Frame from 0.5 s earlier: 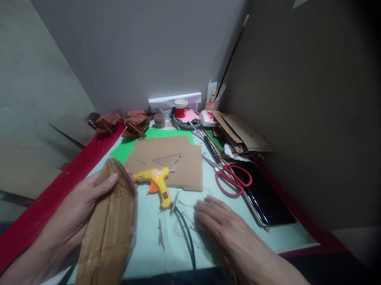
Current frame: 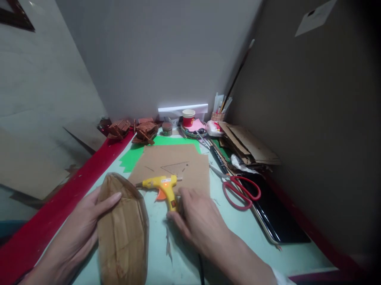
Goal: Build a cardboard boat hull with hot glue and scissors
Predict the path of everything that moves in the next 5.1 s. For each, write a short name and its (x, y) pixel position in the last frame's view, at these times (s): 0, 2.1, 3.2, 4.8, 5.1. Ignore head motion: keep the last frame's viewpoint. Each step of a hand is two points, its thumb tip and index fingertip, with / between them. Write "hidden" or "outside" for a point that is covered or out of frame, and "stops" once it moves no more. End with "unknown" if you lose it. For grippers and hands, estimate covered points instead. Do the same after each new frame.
brown cardboard boat hull: (123, 234) (126, 189) stops
yellow hot glue gun: (165, 188) outside outside hidden (250, 194)
left hand: (135, 201)/(128, 184) (207, 229)/(210, 212) outside/(246, 270) unknown
right hand: (174, 212)/(179, 204) outside outside unknown

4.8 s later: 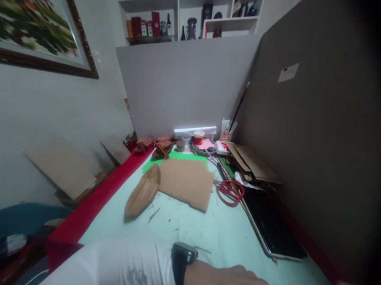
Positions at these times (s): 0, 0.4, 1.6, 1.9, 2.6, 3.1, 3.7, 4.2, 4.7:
brown cardboard boat hull: (143, 192) (143, 192) (139, 178) (111, 175) (119, 185) (138, 188) stops
yellow hot glue gun: hidden (235, 195) (202, 181) stops

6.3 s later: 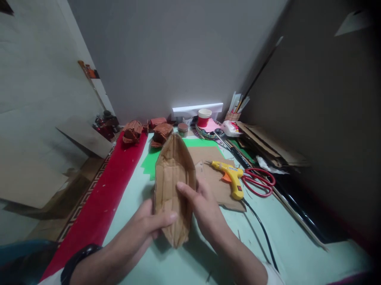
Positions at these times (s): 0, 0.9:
brown cardboard boat hull: (175, 190) (180, 209)
right hand: (178, 182)/(174, 173) (190, 201)/(190, 174)

